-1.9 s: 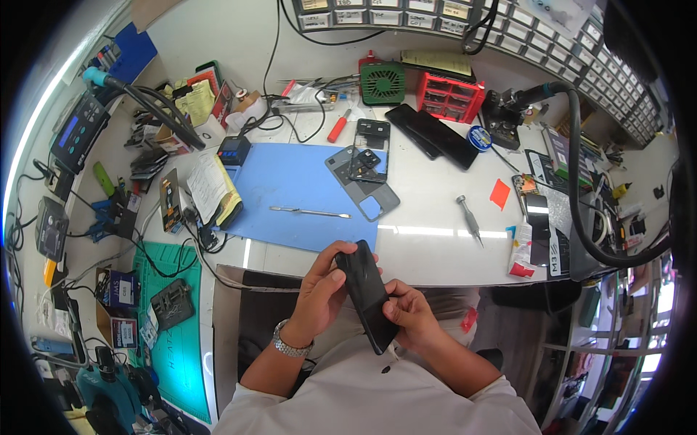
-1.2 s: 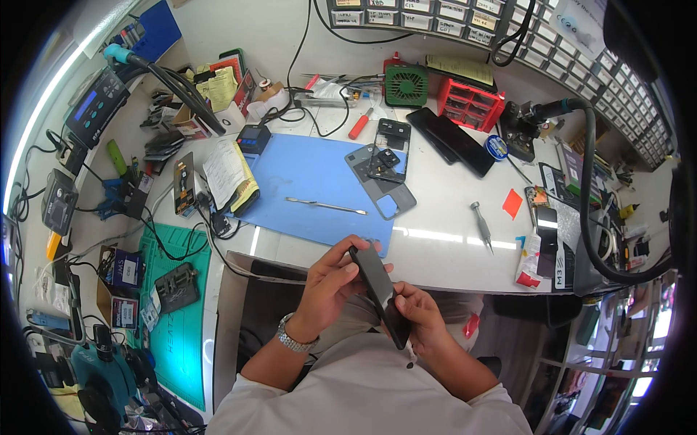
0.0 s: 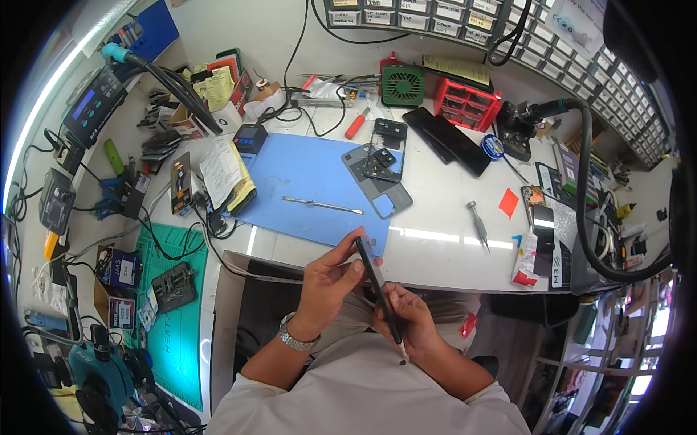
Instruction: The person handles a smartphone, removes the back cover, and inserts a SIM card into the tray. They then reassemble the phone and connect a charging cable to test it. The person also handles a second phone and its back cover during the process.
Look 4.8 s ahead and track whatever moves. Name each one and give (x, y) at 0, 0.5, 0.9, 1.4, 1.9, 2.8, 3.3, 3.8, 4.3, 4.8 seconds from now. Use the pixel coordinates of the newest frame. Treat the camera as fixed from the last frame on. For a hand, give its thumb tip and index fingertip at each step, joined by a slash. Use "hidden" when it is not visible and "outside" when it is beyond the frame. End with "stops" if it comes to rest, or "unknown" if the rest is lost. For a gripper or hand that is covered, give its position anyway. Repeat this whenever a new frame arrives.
black smartphone: (378, 289) (382, 281) (385, 281) (383, 289) (387, 288) (383, 288) (363, 293) (386, 291) (389, 298) (365, 317)
left hand: (360, 261)/(360, 230) (352, 267)/(354, 259) (354, 266)/(354, 265) (346, 279)/(346, 274) (346, 280)/(338, 258) (345, 280)/(347, 260) (331, 284)/(337, 271) (346, 282)/(356, 261) (357, 303)/(365, 265) (379, 297)/(391, 265)
right hand: (396, 293)/(379, 291) (396, 294)/(397, 282) (398, 297)/(405, 282) (396, 307)/(403, 290) (400, 305)/(408, 288) (398, 306)/(406, 288) (384, 313)/(392, 293) (400, 303)/(408, 280) (402, 301)/(396, 278) (386, 318)/(373, 295)

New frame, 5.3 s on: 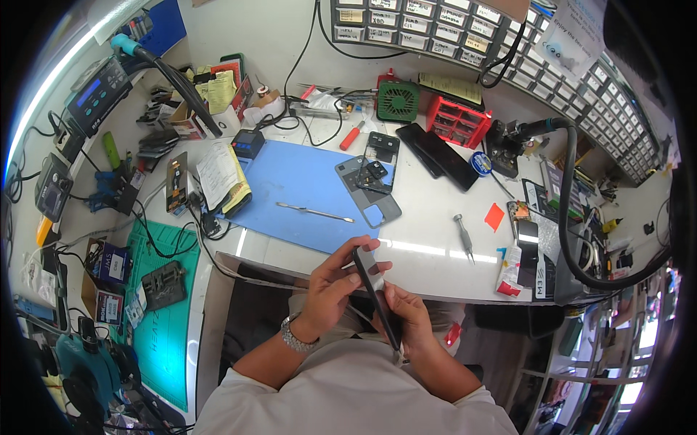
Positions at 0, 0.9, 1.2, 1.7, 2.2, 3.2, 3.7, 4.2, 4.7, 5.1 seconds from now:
black smartphone: (377, 296) (365, 299) (371, 293) (369, 291) (377, 289) (382, 297) (369, 299) (395, 293) stops
left hand: (356, 274)/(365, 237) (341, 270)/(361, 250) (347, 262)/(362, 239) (344, 262)/(361, 235) (344, 274)/(347, 258) (345, 284)/(337, 258) (339, 284)/(354, 272) (357, 279)/(369, 248) (369, 275)/(378, 247) (369, 267)/(372, 239)
right hand: (391, 287)/(373, 288) (378, 296)/(370, 279) (385, 285)/(368, 287) (385, 284)/(369, 278) (387, 295)/(393, 275) (394, 306)/(402, 282) (382, 308)/(394, 283) (408, 286)/(394, 282) (416, 285)/(401, 289) (413, 284)/(396, 289)

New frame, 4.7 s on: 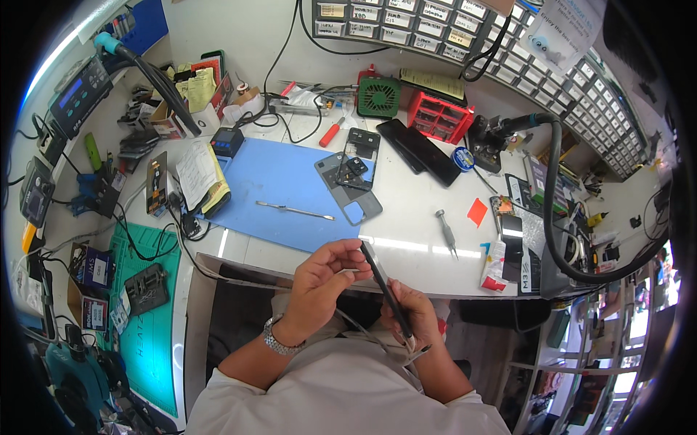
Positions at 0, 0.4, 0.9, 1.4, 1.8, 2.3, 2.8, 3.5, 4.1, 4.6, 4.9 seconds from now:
black smartphone: (387, 289) (381, 289) (380, 288) (381, 284) (382, 284) (382, 282) (410, 255) (419, 238) (420, 246) stops
small SIM card tray: hidden hidden hidden hidden (348, 264) (347, 262) (319, 237) (310, 230) stops
phone midframe with black top plate: (359, 159) (359, 159) (359, 159) (359, 159) (359, 159) (359, 159) (359, 159) (359, 159) (358, 154) (348, 138) (348, 133)
gray precision screwdriver: (446, 232) (446, 232) (446, 232) (446, 232) (446, 232) (446, 232) (446, 232) (444, 221) (455, 209) stops
white multi-head charging cable: (412, 348) (411, 349) (402, 349) hidden hidden hidden hidden hidden (430, 290) stops
left hand: (351, 273)/(359, 244) (351, 265)/(353, 237) (351, 274)/(353, 243) (348, 263)/(352, 254) (341, 264)/(352, 253) (342, 262)/(349, 256) (315, 239)/(317, 238) (304, 225)/(300, 225) (349, 187)/(345, 176) (341, 175)/(337, 166) (337, 171)/(334, 163)
right hand: (399, 282)/(384, 286) (396, 281)/(379, 286) (393, 285)/(384, 271) (394, 287)/(398, 267) (394, 285)/(397, 267) (394, 282)/(396, 266) (421, 254)/(425, 245) (431, 238)/(442, 233) (371, 177)/(376, 183) (375, 176)/(367, 167) (367, 182)/(358, 169)

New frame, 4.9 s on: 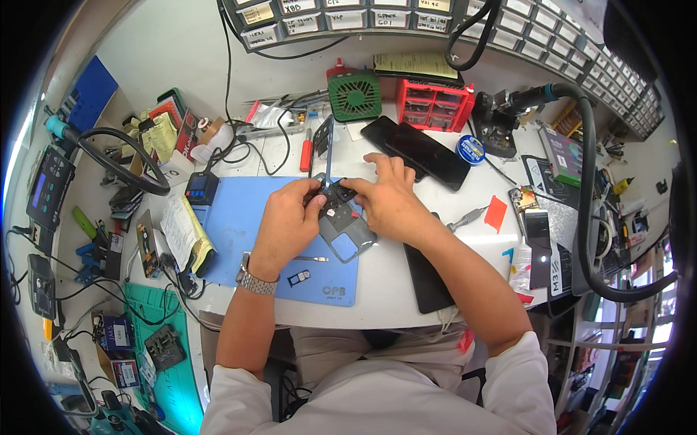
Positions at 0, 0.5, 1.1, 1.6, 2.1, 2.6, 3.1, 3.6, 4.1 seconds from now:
phone midframe with black top plate: (323, 153) (329, 160) (319, 159) (308, 164) (313, 154) (328, 168) (336, 169) (333, 174) (333, 174)
small black camera lens cover: (343, 190) (356, 192) hidden hidden hidden hidden hidden (366, 193) (366, 193)
left hand: (322, 199)/(318, 189) (331, 210)/(322, 195) (333, 212)/(322, 205) (331, 210)/(318, 201) (329, 215)/(327, 182) (319, 220)/(317, 194) (316, 186)/(296, 192) (260, 183)/(260, 192) (359, 393)/(358, 380)
right hand: (361, 201)/(348, 188) (361, 196)/(356, 185) (353, 211)/(349, 201) (346, 215)/(345, 207) (348, 209)/(353, 201) (349, 204)/(347, 192) (365, 174)/(358, 168) (478, 341)/(478, 335) (444, 331)/(464, 311)

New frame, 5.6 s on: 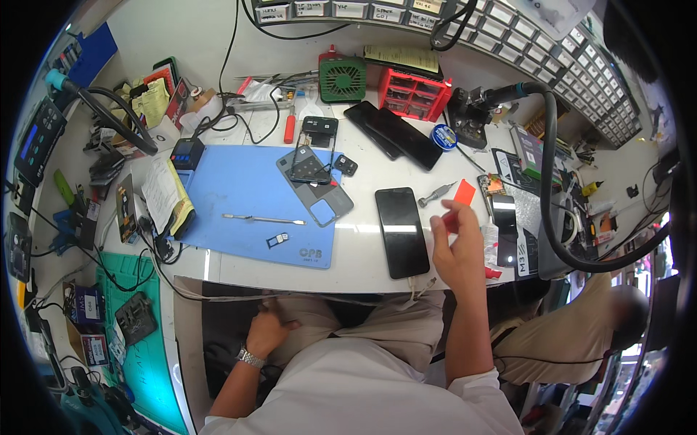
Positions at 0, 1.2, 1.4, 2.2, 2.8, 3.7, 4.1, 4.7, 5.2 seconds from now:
black smartphone: (402, 232) (369, 256) (347, 283) (428, 252) (439, 249) (443, 247) (443, 247) (449, 250) (449, 249)
smartphone with gray back: (408, 138) (408, 138) (408, 138) (408, 138) (403, 144) (389, 133) (386, 115) (399, 133) (395, 131)
red plastic wrapper: (451, 221) (463, 196) stops
left hand: (300, 326)/(267, 292) (331, 306)/(334, 280) (332, 295)/(337, 278) (391, 186)/(397, 146) (378, 135)/(403, 119) (371, 119)/(372, 122) (377, 121)/(375, 105) (388, 126)/(387, 111) (277, 217)/(273, 205)
right hand: (439, 223)/(450, 204) (358, 296)/(396, 235) (349, 323)/(372, 262) (405, 283)/(453, 252) (410, 281)/(447, 244) (412, 280)/(450, 245) (412, 280)/(451, 245) (415, 278)/(456, 243) (420, 275)/(462, 241)

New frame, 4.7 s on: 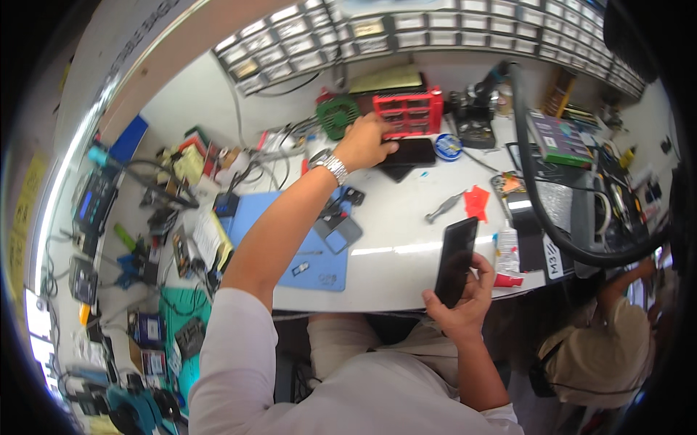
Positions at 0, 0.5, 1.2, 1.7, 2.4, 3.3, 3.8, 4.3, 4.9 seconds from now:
black smartphone: (455, 262) (454, 261) (411, 253) (382, 269) stops
small SIM card tray: (301, 268) (301, 268) (330, 289) (353, 305) (353, 297) (354, 296) (354, 297) (354, 302) (350, 314)
left hand: (391, 149)/(389, 134) (295, 250)/(292, 240) (316, 266)/(315, 263) (341, 308)/(340, 304) (340, 303)/(347, 300) (342, 306)/(345, 295) (341, 306)/(343, 294) (342, 311)/(345, 302) (335, 315)/(339, 310)
right hand: (425, 294)/(468, 254) (431, 290)/(474, 251) (424, 281)/(438, 236) (355, 308)/(350, 305) (354, 297)/(356, 296) (361, 291)/(365, 289) (353, 298)/(358, 299) (351, 303)/(355, 302) (350, 314)/(347, 311)

